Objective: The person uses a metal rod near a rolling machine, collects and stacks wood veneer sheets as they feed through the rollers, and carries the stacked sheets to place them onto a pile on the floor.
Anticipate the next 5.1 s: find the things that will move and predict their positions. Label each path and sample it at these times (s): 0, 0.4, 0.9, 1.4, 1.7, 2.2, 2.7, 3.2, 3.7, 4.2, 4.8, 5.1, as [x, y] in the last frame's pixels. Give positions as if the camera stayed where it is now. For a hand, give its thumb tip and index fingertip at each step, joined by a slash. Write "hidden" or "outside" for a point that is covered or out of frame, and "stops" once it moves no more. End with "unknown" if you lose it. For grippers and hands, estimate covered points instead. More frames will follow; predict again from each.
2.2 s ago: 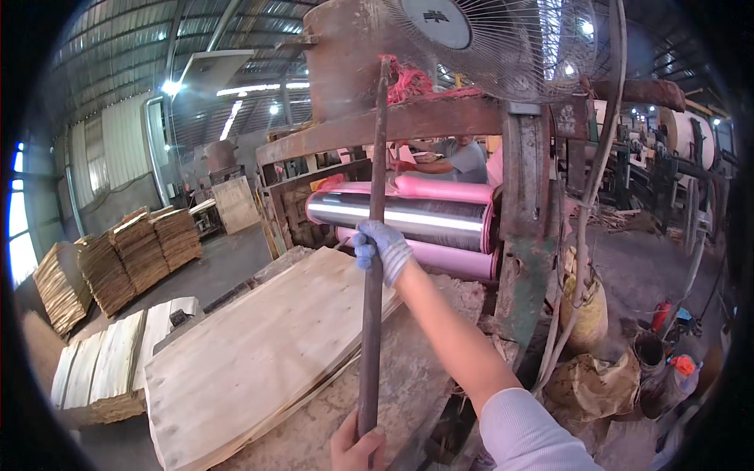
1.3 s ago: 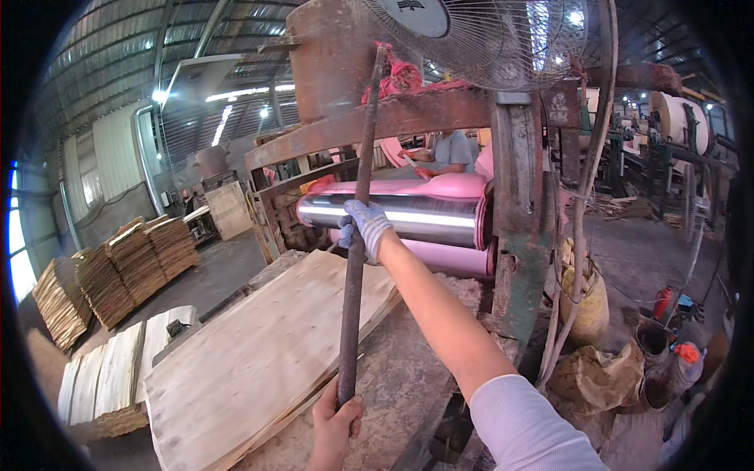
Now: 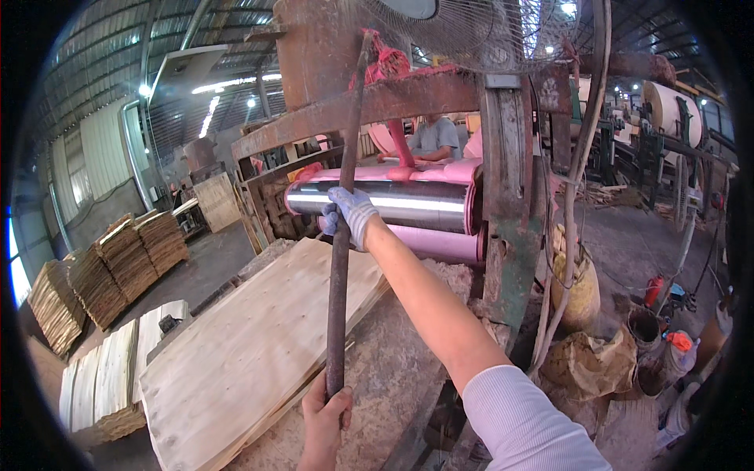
long metal rod: [343, 219] [341, 221] [339, 224] [332, 236] [328, 252] [320, 302] [329, 309] [357, 347] [404, 419] [378, 442] [379, 433] [379, 433]
left hand: [347, 390]/[345, 379] [347, 393]/[344, 380] [343, 395]/[342, 384] [346, 415]/[342, 398] [348, 439]/[345, 424] outside outside/[360, 468] outside outside outside unknown
right hand: [331, 189]/[332, 196] [330, 191]/[331, 199] [329, 192]/[328, 208] [320, 214]/[322, 221] [314, 239]/[317, 243] [310, 272]/[314, 276] [314, 272]/[317, 278] [347, 359]/[354, 370] [390, 414]/[393, 414] [362, 454]/[366, 453] unknown

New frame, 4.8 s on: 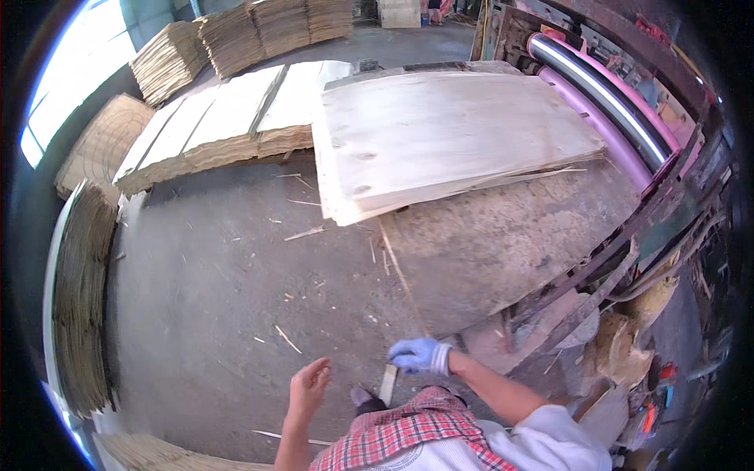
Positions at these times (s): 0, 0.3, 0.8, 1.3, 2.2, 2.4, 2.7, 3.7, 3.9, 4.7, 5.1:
wood veneer sheet: [454, 130] [454, 130] [441, 142] [426, 98] [412, 1] [412, 1] [412, 1] hidden hidden hidden hidden
wood veneer sheet: hidden hidden hidden hidden [425, 104] [419, 94] [397, 63] [425, 16] [425, 16] hidden hidden
wood veneer sheet: hidden hidden hidden hidden hidden hidden hidden [421, 99] [421, 99] [378, 47] [432, 35]
left hand: [328, 370]/[326, 361] [282, 328]/[285, 322] [262, 177]/[266, 177] [304, 120]/[310, 120] [337, 106]/[344, 101] [338, 91]/[348, 89] [337, 64]/[350, 64] [342, 109]/[347, 106] [343, 99]/[347, 98] [348, 58]/[353, 62] [354, 73]/[359, 83]
right hand: [395, 361]/[390, 357] [313, 258]/[309, 256] [329, 152]/[325, 150] [338, 150]/[333, 149] [375, 117]/[378, 119] [319, 119]/[320, 122] [305, 114]/[310, 116] [362, 124]/[365, 127] [330, 126]/[332, 127] [311, 109]/[311, 113] [427, 86]/[426, 86]

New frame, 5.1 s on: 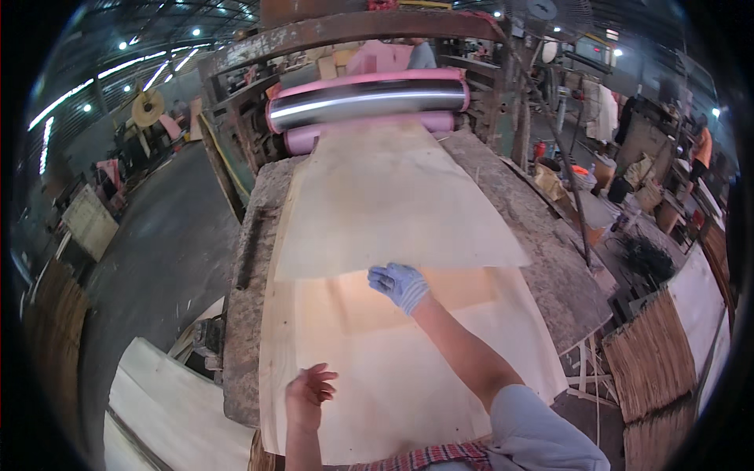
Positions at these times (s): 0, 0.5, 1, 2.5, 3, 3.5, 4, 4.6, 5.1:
wood veneer sheet: [389, 194] [337, 169] [337, 169] hidden hidden hidden hidden hidden hidden
wood veneer sheet: [401, 341] [401, 341] [393, 296] [374, 137] hidden hidden hidden hidden hidden
streaked wood veneer sheet: hidden hidden hidden [389, 310] [352, 353] [354, 217] [321, 169] [321, 169] hidden
cracked wood veneer sheet: hidden hidden hidden hidden hidden [410, 375] [410, 375] [400, 296] [409, 291]
left hand: [303, 370]/[323, 368] [323, 410]/[316, 401] [305, 389]/[307, 376] [271, 407]/[266, 398] [234, 391]/[240, 370] [251, 373]/[278, 367] [296, 410]/[290, 399] [321, 396]/[324, 381] [310, 399]/[320, 388]
right hand: [393, 265]/[385, 267] [398, 410]/[384, 409] [399, 464]/[384, 467] [385, 442]/[372, 439] [367, 461]/[356, 461] [364, 301]/[357, 305] [366, 380]/[355, 378] outside/[353, 467] [433, 423]/[426, 432]

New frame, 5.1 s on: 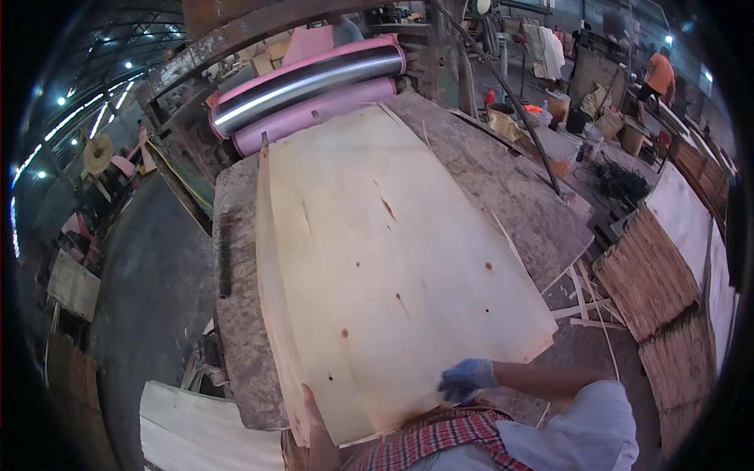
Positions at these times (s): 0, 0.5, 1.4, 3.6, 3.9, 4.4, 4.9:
cracked wood veneer sheet: [383, 253] [385, 252] [346, 135] hidden hidden hidden hidden
knotty wood veneer sheet: hidden hidden [380, 258] [343, 235] [346, 236] [355, 229] [360, 228]
left hand: [317, 386]/[324, 373] [360, 379]/[363, 362] [309, 376]/[300, 369] [362, 393]/[354, 378] [362, 390]/[355, 379] [356, 387]/[351, 378] [353, 390]/[348, 379]
right hand: [443, 380]/[439, 391] [468, 383]/[462, 401] [368, 273]/[362, 274] [413, 366]/[405, 376] [410, 366]/[402, 376] [404, 360]/[394, 369] [403, 364]/[393, 373]

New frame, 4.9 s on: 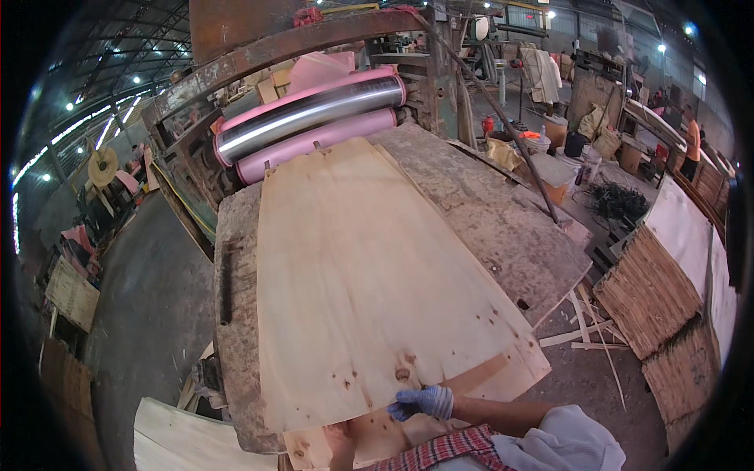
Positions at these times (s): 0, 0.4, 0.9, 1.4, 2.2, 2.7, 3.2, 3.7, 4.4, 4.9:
knotty wood veneer sheet: [359, 265] [355, 261] [355, 255] [358, 268] [355, 266] [343, 273] [332, 302] stops
bundle of pale veneer sheets: [191, 442] [191, 442] [191, 442] [191, 442] [191, 442] [191, 442] [191, 442] [191, 442] outside outside
left hand: [352, 418]/[346, 408] [354, 421]/[346, 406] [323, 418]/[308, 405] [284, 425]/[281, 414] [285, 443]/[284, 433] [306, 455]/[308, 446] outside outside outside outside
right hand: [400, 395]/[391, 403] [394, 387]/[386, 394] [397, 373]/[388, 381] [408, 397]/[400, 409] [407, 394]/[399, 405] [408, 411]/[401, 417] outside outside outside outside

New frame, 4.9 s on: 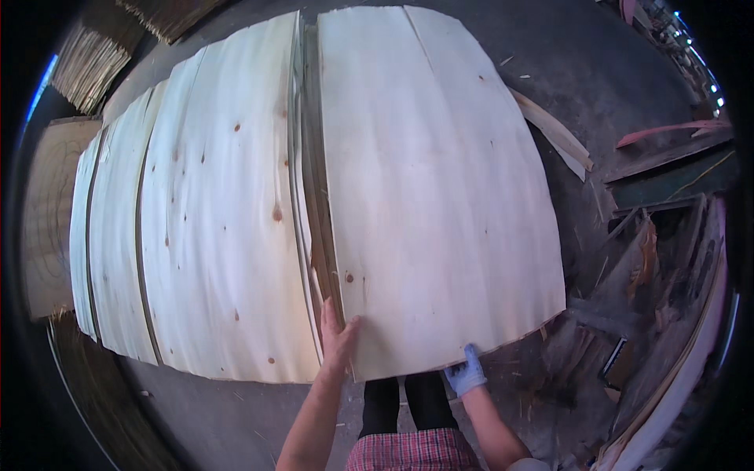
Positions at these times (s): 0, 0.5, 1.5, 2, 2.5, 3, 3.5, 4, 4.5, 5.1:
bundle of pale veneer sheets: [430, 183] [443, 181] [395, 235] [401, 230] [399, 224] [415, 239] [422, 175] [638, 224] [690, 365] [649, 353]
left hand: [358, 320]/[344, 303] [363, 313]/[364, 297] [244, 384]/[250, 376] [240, 333]/[240, 322] [259, 332]/[259, 321] [242, 429]/[233, 407] [209, 462]/[196, 431] unknown
right hand: [471, 345]/[461, 346] [493, 350]/[487, 345] [491, 353]/[489, 350] [471, 374]/[468, 364] [462, 347]/[457, 346] [485, 368]/[473, 366] [522, 401]/[508, 397] outside unknown

